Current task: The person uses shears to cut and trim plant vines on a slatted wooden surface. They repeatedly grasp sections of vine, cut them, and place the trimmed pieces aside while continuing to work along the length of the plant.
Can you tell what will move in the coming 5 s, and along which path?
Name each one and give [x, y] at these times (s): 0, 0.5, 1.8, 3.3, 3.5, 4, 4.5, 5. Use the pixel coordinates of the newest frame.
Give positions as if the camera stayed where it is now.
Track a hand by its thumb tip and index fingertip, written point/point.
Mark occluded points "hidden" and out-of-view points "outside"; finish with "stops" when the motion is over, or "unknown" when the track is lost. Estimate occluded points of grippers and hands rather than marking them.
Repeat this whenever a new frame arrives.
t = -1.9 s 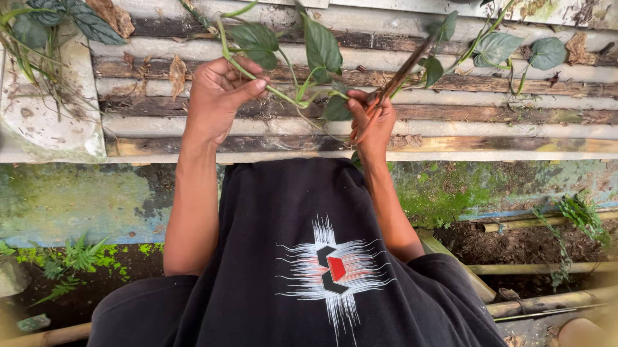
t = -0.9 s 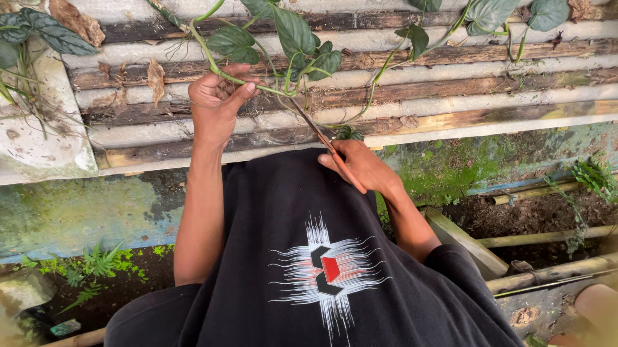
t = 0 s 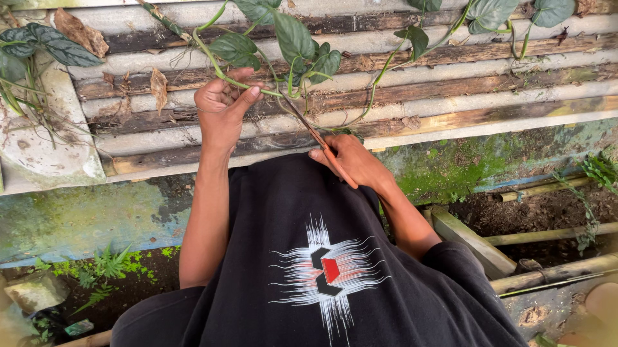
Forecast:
orange-handled shears: [323, 147] [322, 147] [289, 130] outside outside [194, 86] [250, 138] [241, 128]
long leafy vine: [343, 111] [343, 110] [363, 110] [341, 112] [326, 113] [326, 120] [309, 131] [308, 137]
vine cutting with large leaves: hidden hidden [216, 46] [42, 11] outside outside stops
left hand: [257, 89]/[250, 74] [253, 88]/[247, 70] [235, 85]/[232, 77] [176, 95]/[180, 87] [172, 97]/[139, 79] [154, 73]/[169, 89] [140, 94]/[160, 102] [139, 106]/[162, 115]
right hand: [310, 155]/[333, 162] [310, 152]/[329, 166] [279, 146]/[307, 147] [95, 2]/[108, 14] outside [164, 85]/[195, 99] [244, 143]/[253, 159] [231, 131]/[244, 148]

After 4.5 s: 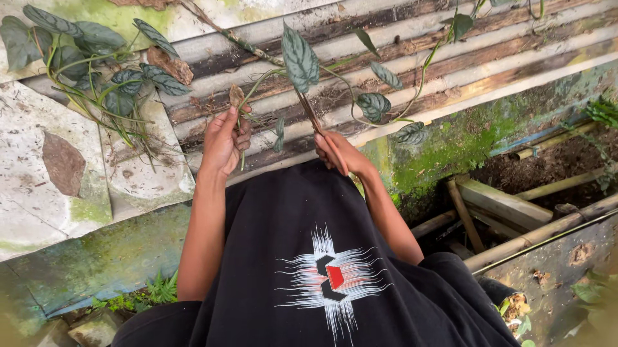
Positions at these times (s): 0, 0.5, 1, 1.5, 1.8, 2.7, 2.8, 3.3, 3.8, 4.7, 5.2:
orange-handled shears: [321, 132] [318, 123] [312, 118] [297, 117] [298, 124] [343, 144] [342, 146] [353, 146] [352, 145] [333, 138] [326, 149]
long leafy vine: [377, 114] [380, 119] [381, 117] [392, 118] [400, 107] [374, 114] [375, 116] [382, 117] [386, 118] [397, 97] [397, 97]
vine cutting with pointed silver leaf: hidden hidden hidden [276, 97] [200, 75] [156, 47] stops
short vine cutting with green leaves: hidden hidden hidden hidden hidden hidden hidden hidden hidden [302, 84] [74, 73]
left hand: [232, 108]/[247, 113] [242, 117]/[258, 122] [241, 119]/[256, 127] [227, 110]/[243, 115] [153, 102]/[172, 101] [300, 72]/[300, 59] [298, 72]/[298, 67] [287, 98]/[289, 104] [297, 120]/[300, 125] [269, 111]/[272, 113] [104, 105]/[108, 107]
right hand: [318, 136]/[323, 150] [312, 126]/[320, 140] [303, 122]/[316, 137] [280, 114]/[298, 130] [282, 129]/[300, 140] [346, 141]/[338, 164] [346, 142]/[336, 164] [359, 145]/[339, 164] [356, 142]/[339, 163] [330, 134]/[325, 159] [321, 150]/[318, 166]

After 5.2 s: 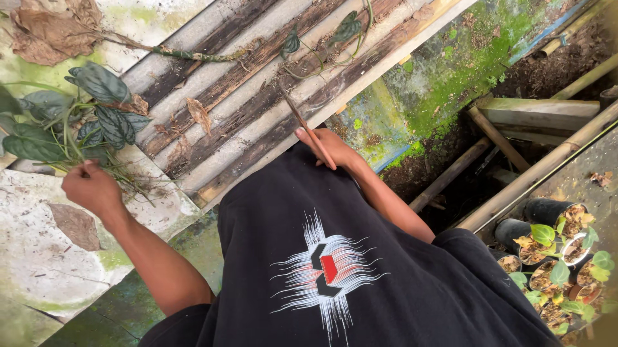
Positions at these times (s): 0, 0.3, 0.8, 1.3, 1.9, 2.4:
orange-handled shears: [306, 127] [349, 115] [373, 90] [366, 88] [357, 91] [350, 91]
long leafy vine: [333, 48] [333, 48] [368, 36] [351, 44] [335, 54] [328, 53]
left hand: [88, 162]/[93, 162] [161, 115]/[135, 102] [322, 76]/[318, 70] [304, 84]/[300, 76] [292, 90]/[290, 81] [287, 90]/[286, 82]
right hand: [299, 131]/[306, 147] [347, 113]/[346, 137] [371, 87]/[369, 116] [365, 93]/[374, 116] [359, 93]/[368, 117] [354, 90]/[363, 117]

